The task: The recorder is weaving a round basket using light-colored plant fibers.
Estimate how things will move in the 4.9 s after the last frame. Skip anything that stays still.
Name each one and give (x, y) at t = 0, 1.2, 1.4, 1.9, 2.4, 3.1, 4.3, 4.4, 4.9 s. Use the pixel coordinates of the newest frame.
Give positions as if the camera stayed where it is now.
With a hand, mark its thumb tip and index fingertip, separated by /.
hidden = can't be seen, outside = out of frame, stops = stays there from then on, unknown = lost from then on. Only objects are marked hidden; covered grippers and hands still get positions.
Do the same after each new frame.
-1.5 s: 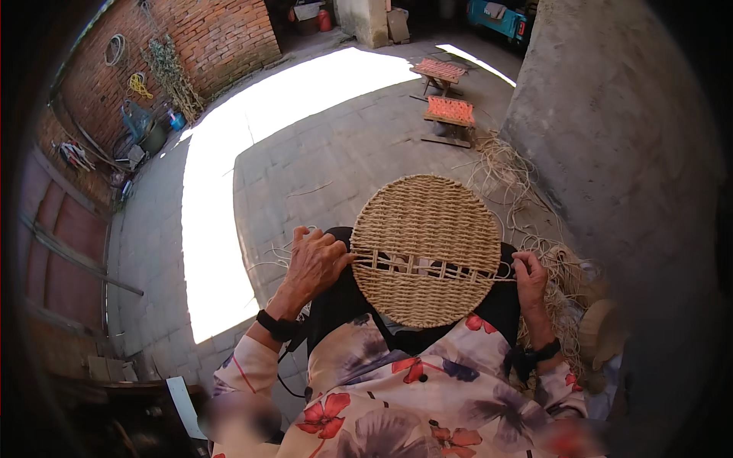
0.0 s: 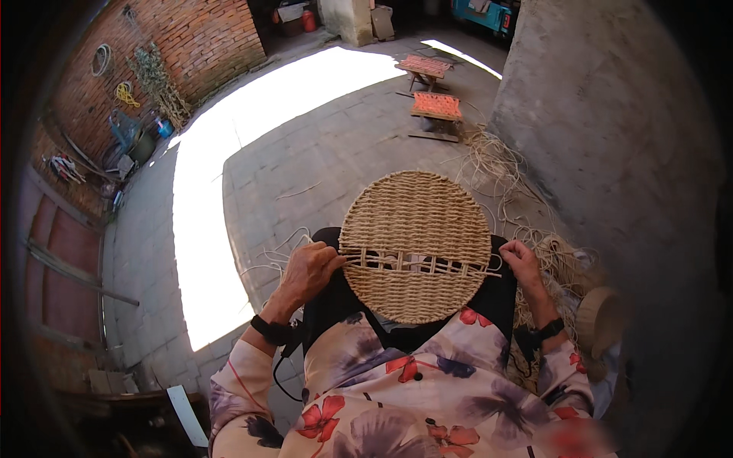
light plant fiber weaving cord: (344, 260) (348, 262) (343, 262) (350, 262) (351, 262) (367, 258) (352, 255) stops
left hand: (342, 260)/(328, 263) (408, 272)/(404, 270) (405, 270)/(401, 268) (339, 268)/(334, 254) (339, 263)/(336, 260) (349, 254)/(345, 252) (346, 260)/(349, 257) (342, 261)/(344, 257) (348, 263)/(345, 258)
right hand: (502, 251)/(501, 251) (453, 286)/(442, 272) (482, 276)/(473, 264) (424, 269)/(414, 262) (397, 275)/(388, 265) (408, 263)/(396, 256) (371, 267)/(364, 258) stops

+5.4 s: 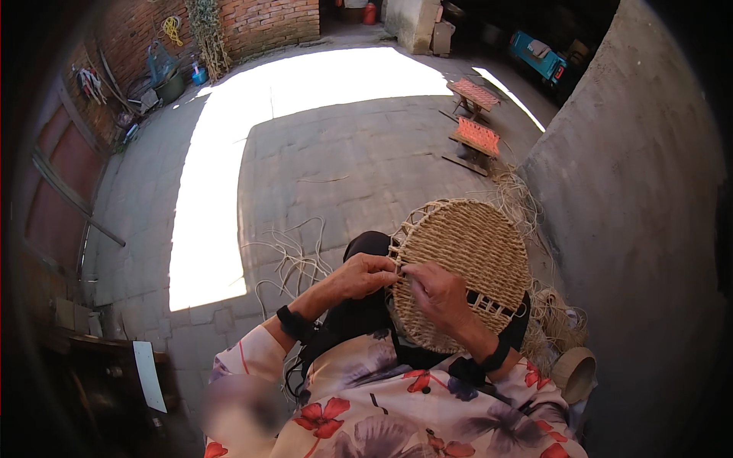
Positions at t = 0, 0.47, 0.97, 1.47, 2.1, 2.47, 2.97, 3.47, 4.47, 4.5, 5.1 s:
light plant fiber weaving cord: (400, 273) (383, 270) (362, 259) (391, 276) (407, 277) (404, 276) (405, 274) (400, 266) (373, 242) (370, 236) (400, 265)
left hand: (398, 275)/(395, 283) (385, 273)/(383, 280) (374, 271)/(372, 273) (382, 272)/(379, 272) (388, 271)/(397, 276) (389, 274)/(396, 273) (393, 280)/(390, 267) (389, 276)/(391, 268) (396, 265)/(393, 262) (396, 265)/(394, 263) (397, 272)/(395, 255)
right hand: (414, 282)/(408, 270) (392, 278)/(394, 274) (366, 277)/(370, 269) (414, 287)/(416, 276) (486, 293)/(489, 277) (426, 278)/(433, 274) (424, 285)/(430, 280) (414, 265)/(422, 263) (454, 237)/(448, 216) (450, 248)/(443, 236) (417, 279)/(411, 271)

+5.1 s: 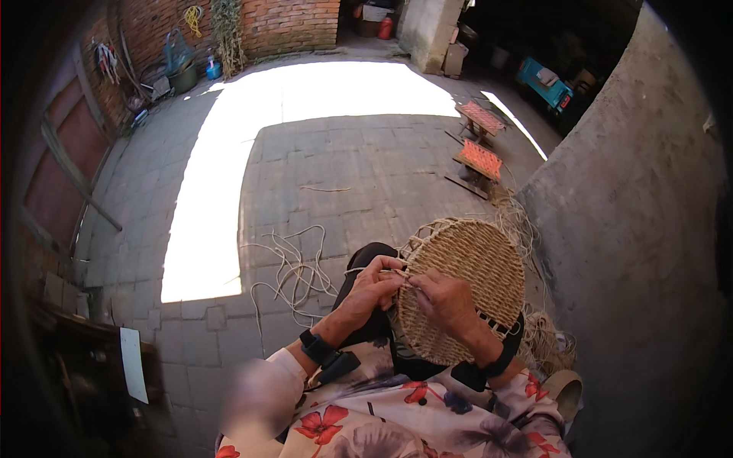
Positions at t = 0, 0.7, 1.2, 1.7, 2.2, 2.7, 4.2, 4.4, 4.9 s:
light plant fiber weaving cord: (404, 277) (397, 273) (423, 290) (420, 293) (417, 284) (408, 280) (471, 302) (459, 303) (435, 297)
left hand: (400, 283)/(400, 267) (374, 283)/(367, 275) (408, 294)/(407, 287) (403, 293)/(407, 288) (411, 287)/(406, 285) (408, 284)/(408, 281) (464, 307)/(467, 305) (445, 305)/(444, 301) (425, 295)/(426, 293)
right hand: (419, 291)/(414, 284) (450, 287)/(448, 282) (460, 288)/(456, 292) (440, 287)/(437, 290) (428, 277)/(427, 277) (414, 285)/(415, 281) (487, 311)/(490, 305) (475, 307)/(481, 301) (447, 307)/(450, 304)

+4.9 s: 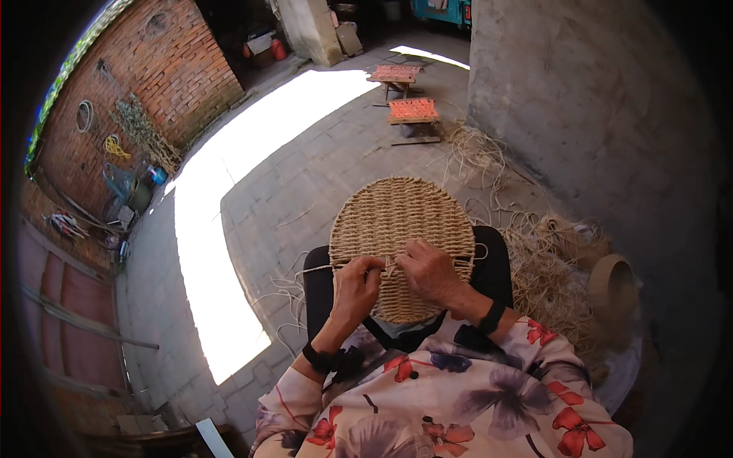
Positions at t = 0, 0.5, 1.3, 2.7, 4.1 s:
light plant fiber weaving cord: (388, 266) (400, 256) (424, 269) (431, 256) (449, 265)
left hand: (377, 269)/(379, 267) (394, 264)/(399, 248) (384, 249)/(384, 245) (421, 266)/(430, 248) (404, 271)/(402, 266)
right hand: (405, 269)/(405, 265) (414, 266)/(412, 262) (457, 276)/(460, 279) (443, 268)/(445, 267) (473, 267)/(477, 270)

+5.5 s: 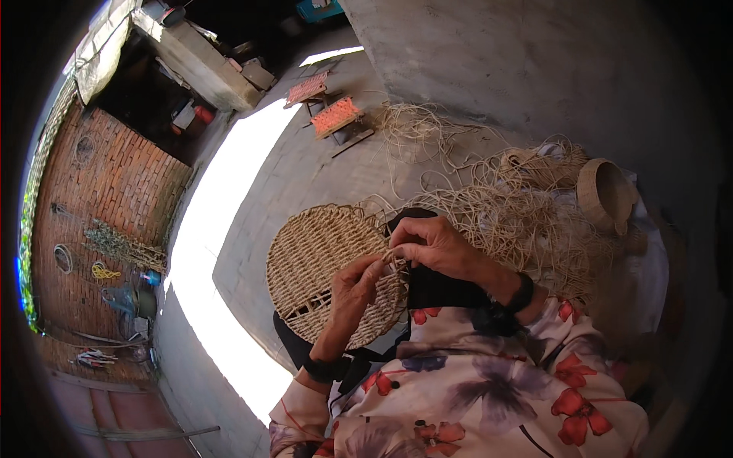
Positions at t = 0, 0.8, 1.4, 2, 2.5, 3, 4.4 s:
light plant fiber weaving cord: (389, 254) (394, 256) (402, 253) (413, 256) (422, 257) (421, 258) (413, 258)
left hand: (379, 267)/(384, 263) (380, 277)/(383, 273) (393, 275)/(392, 247) (365, 279)/(358, 254) (276, 285)/(279, 266) (281, 286)/(285, 273) (363, 292)/(363, 282)
right hand: (397, 249)/(399, 244) (398, 251)/(399, 250) (407, 247)/(407, 253) (430, 252)/(437, 249) (435, 257)/(441, 255) (430, 256)/(434, 251) (427, 256)/(420, 241)

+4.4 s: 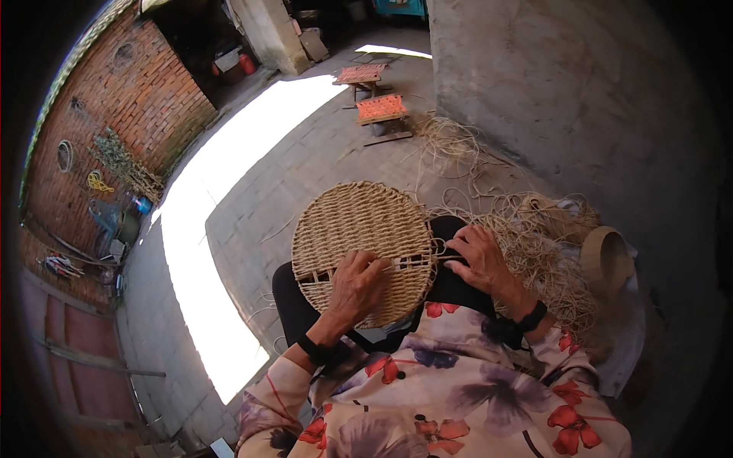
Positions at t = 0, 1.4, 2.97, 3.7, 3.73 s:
light plant fiber weaving cord: (441, 258) (425, 257) (425, 258) (407, 264) (407, 263)
left hand: (385, 276)/(388, 266) (402, 267)/(404, 262) (379, 256)/(378, 250) (331, 263)/(330, 254) (337, 264)/(336, 255)
right hand: (454, 260)/(452, 244) (437, 258)/(437, 254) (451, 290)/(450, 284) (436, 267)/(437, 266) (437, 267)/(438, 266)

